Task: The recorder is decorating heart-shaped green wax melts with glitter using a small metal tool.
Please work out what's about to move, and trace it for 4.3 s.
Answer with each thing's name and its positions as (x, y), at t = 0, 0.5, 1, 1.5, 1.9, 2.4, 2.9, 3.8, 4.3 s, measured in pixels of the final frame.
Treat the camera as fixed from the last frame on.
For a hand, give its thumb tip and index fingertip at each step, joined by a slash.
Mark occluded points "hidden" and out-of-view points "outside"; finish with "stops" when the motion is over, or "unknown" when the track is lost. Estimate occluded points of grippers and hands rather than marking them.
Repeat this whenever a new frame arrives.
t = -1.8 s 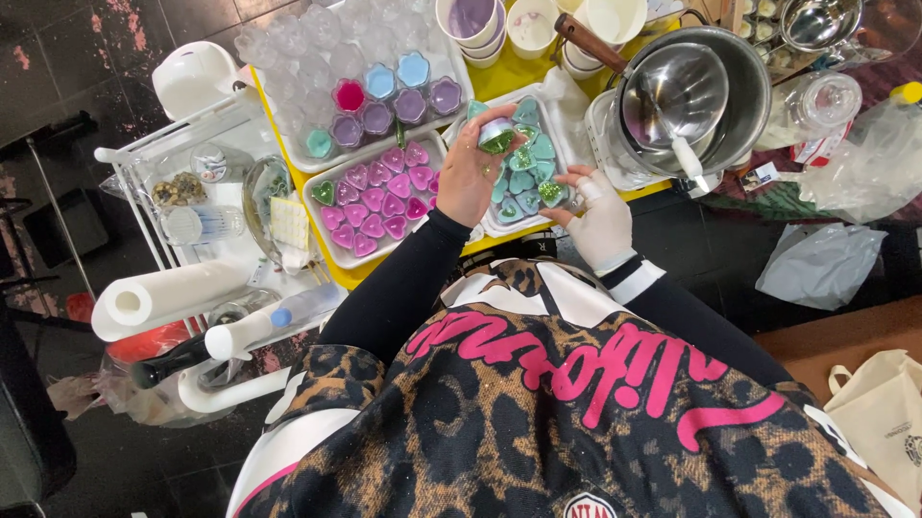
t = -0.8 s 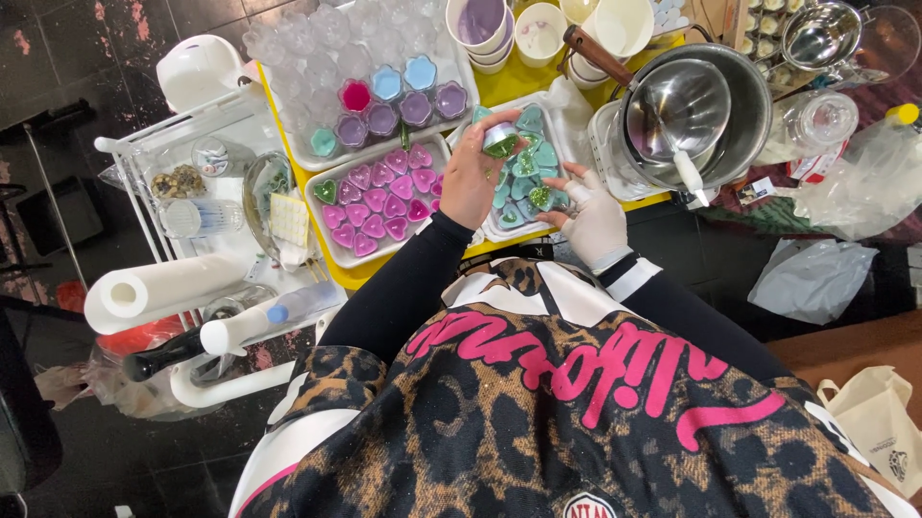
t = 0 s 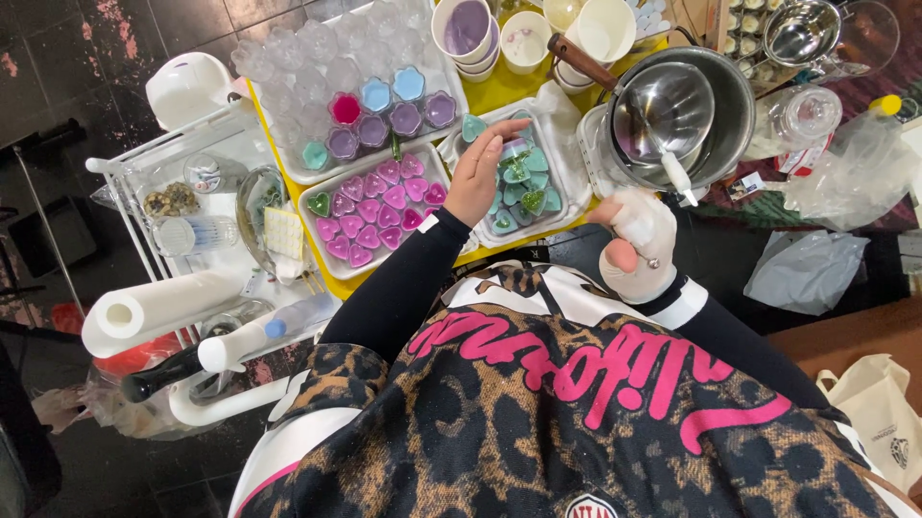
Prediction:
green glitter heart wax melt: (511, 147) (513, 149) (513, 157) (516, 154) (515, 153) (513, 152) (515, 153) (495, 148) (487, 140)
thin metal ball-tipped tool: (638, 248) (609, 187) (587, 227) (588, 229) (586, 226) (582, 231) (579, 234) (593, 219) (603, 256)
left hand: (497, 140)/(523, 125) (508, 153)/(520, 130) (524, 167)/(489, 112) (529, 173)/(485, 106) (524, 173)/(482, 111) (514, 166)/(490, 123) (516, 169)/(497, 127) (496, 153)/(465, 113) (465, 131)/(460, 102)
right hand: (603, 252)/(593, 219) (623, 219)/(606, 206) (575, 213)/(563, 215) (571, 216)/(564, 219) (566, 215)/(559, 219) (562, 228)/(560, 225) (564, 231)/(563, 227) (572, 238)/(571, 212) (589, 263)/(582, 260)

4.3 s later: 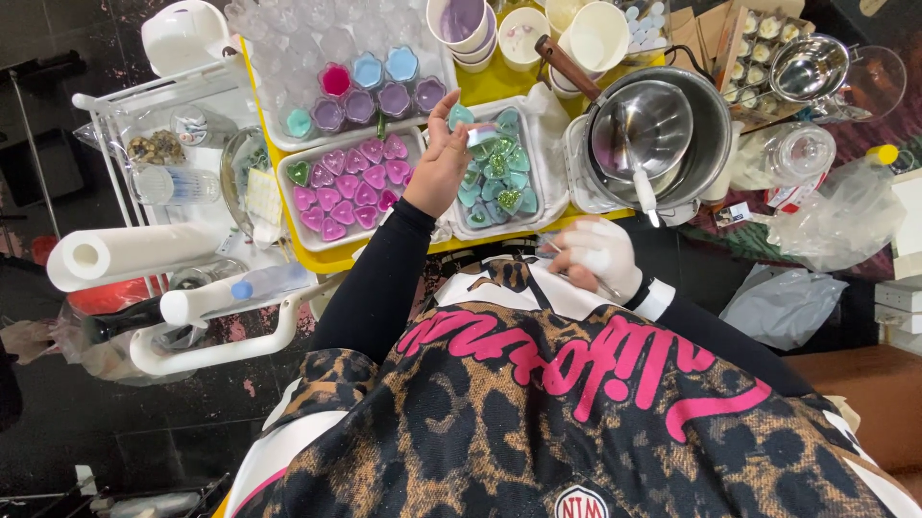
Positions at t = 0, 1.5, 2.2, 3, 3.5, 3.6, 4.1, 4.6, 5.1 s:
green glitter heart wax melt: (481, 137) (493, 142) (493, 144) (493, 142) (492, 144) (487, 143) (483, 138) (473, 131) (491, 155)
thin metal ball-tipped tool: (579, 266) (540, 243) (543, 238) (540, 237) (541, 237) (543, 236) (542, 235) (582, 220) (570, 212)
left hand: (460, 125)/(459, 95) (475, 126)/(473, 90) (477, 132)/(473, 92) (474, 126)/(471, 89) (474, 123)/(473, 86) (471, 122)/(470, 87) (464, 119)/(473, 87) (443, 115)/(471, 94) (501, 169)/(468, 114)
right hand: (564, 271)/(559, 267) (524, 248)/(533, 247) (524, 244)/(526, 239) (525, 245)/(529, 235) (524, 243)/(529, 244) (531, 241)/(530, 239) (526, 239)/(535, 239) (561, 207)/(553, 219) (555, 210)/(542, 206)

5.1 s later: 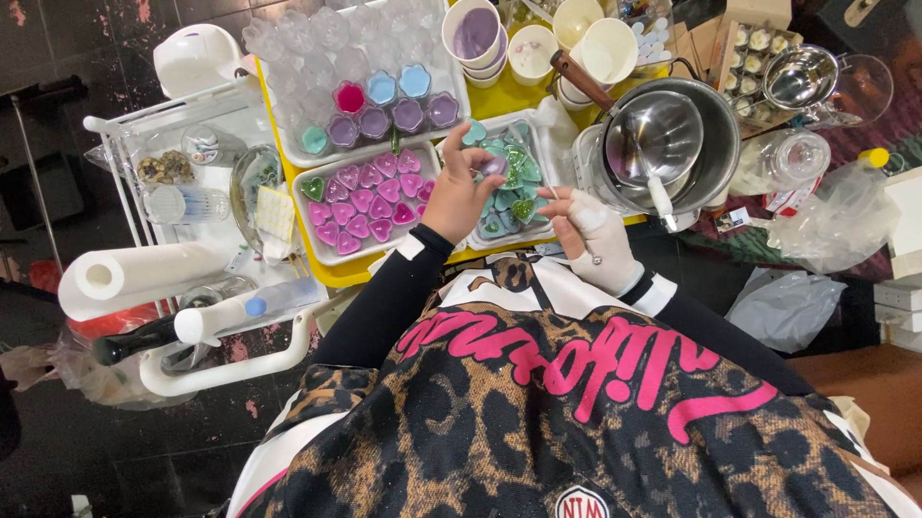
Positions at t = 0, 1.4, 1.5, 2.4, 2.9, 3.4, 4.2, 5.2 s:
green glitter heart wax melt: (490, 165) (484, 176) (482, 181) (465, 209) (471, 218) (345, 240) (305, 221) (309, 230)
thin metal ball-tipped tool: (569, 219) (561, 197) (553, 194) (544, 199) (538, 198) (524, 196) (532, 200) (532, 202)
left hand: (500, 179)/(466, 126) (468, 168)/(472, 142) (459, 169)/(479, 147) (467, 230)/(461, 194) (471, 240)/(473, 200) (366, 248)/(334, 234) (328, 222)/(280, 209) (336, 225)/(259, 223)
right hand: (554, 217)/(542, 213) (561, 200)/(542, 210) (563, 200)/(538, 207) (541, 212)/(526, 204) (535, 212)/(521, 207) (522, 209)/(509, 204) (530, 213)/(516, 205) (529, 214)/(515, 206)

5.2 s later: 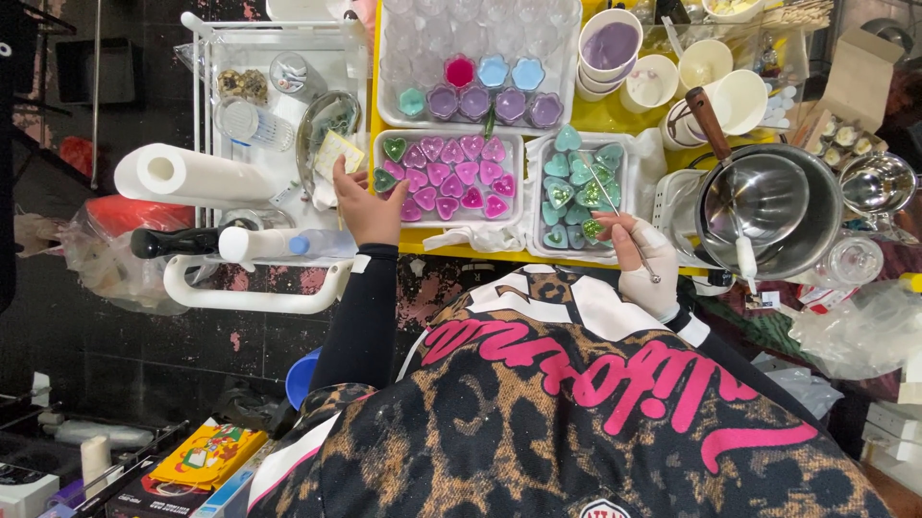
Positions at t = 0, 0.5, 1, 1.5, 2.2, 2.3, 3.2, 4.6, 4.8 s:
green glitter heart wax melt: (383, 180) (409, 167) stops
green glitter heart wax melt: (591, 229) (591, 229) (591, 229) (590, 223) (569, 199) (568, 197) (571, 199) stops
thin metal ball-tipped tool: (621, 220) (637, 248) (651, 265) (651, 260) (637, 243) (633, 241) (621, 239) (621, 245) (622, 247)
left hand: (409, 183)/(338, 157) (527, 213)/(517, 179) (594, 254)/(592, 208) (586, 246)/(587, 212) (565, 220)/(567, 189) (564, 218)/(567, 186) (566, 216)/(570, 186) stops
right hand: (615, 230)/(601, 219) (627, 244)/(615, 229) (637, 264)/(627, 245) (634, 261)/(623, 246) (634, 250)/(616, 236) (631, 249)/(609, 239) (617, 242)/(599, 234) stops

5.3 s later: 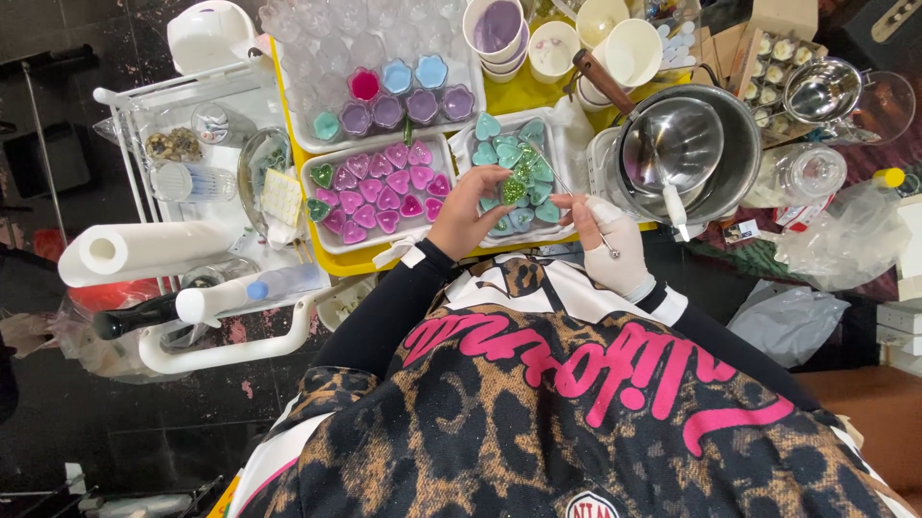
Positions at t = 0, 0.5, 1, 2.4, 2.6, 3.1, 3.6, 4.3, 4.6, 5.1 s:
green glitter heart wax melt: (511, 189) (475, 176) (489, 178) (507, 197) (505, 201) (506, 203) (511, 202) stops
thin metal ball-tipped tool: (579, 214) (574, 209) (552, 215) (575, 228) (569, 224) (588, 236) (574, 229) stops
left hand: (510, 209)/(505, 174) (476, 193)/(465, 158) (487, 196)/(482, 161) (501, 217)/(503, 185) (497, 219)/(501, 191) (495, 220)/(501, 192) (497, 220)/(500, 189) (495, 214)/(507, 184) (495, 219)/(503, 187) (482, 222)/(475, 186)
right hand: (576, 207)/(556, 200) (569, 205)/(550, 200) (542, 220)/(530, 203) (569, 225)/(547, 221) (571, 227)/(550, 223) (582, 226)/(560, 232) (573, 225)/(551, 231) stops

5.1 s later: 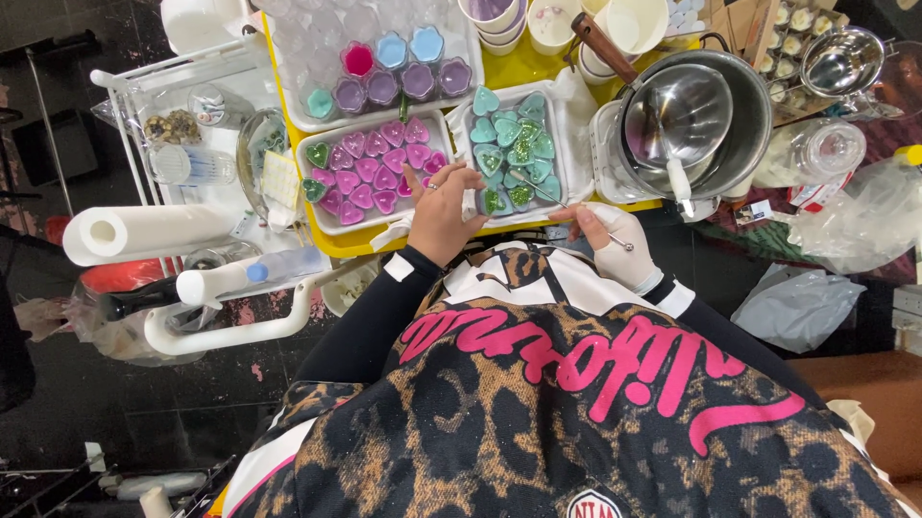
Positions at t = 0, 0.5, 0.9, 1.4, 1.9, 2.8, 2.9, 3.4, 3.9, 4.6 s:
thin metal ball-tipped tool: (579, 217) (572, 212) (570, 210) (570, 212) (574, 204) (572, 209) (568, 211) (575, 231) (562, 224) (574, 234)
green glitter heart wax melt: (488, 158) (488, 158) (488, 158) (488, 158) (500, 159) (510, 163) (510, 165) (510, 176) stops
left hand: (485, 216)/(477, 179) (478, 208)/(490, 172) (486, 196)/(498, 169) (482, 195)/(494, 163) (494, 197)/(495, 155) (502, 200)/(504, 153) (504, 199)/(503, 152) stops
right hand: (582, 212)/(557, 219) (581, 211)/(556, 220) (577, 210)/(554, 220) (576, 212)/(554, 220) (587, 204)/(559, 214) (574, 211)/(553, 216) (571, 214)/(553, 216) (568, 231)/(555, 231) stops

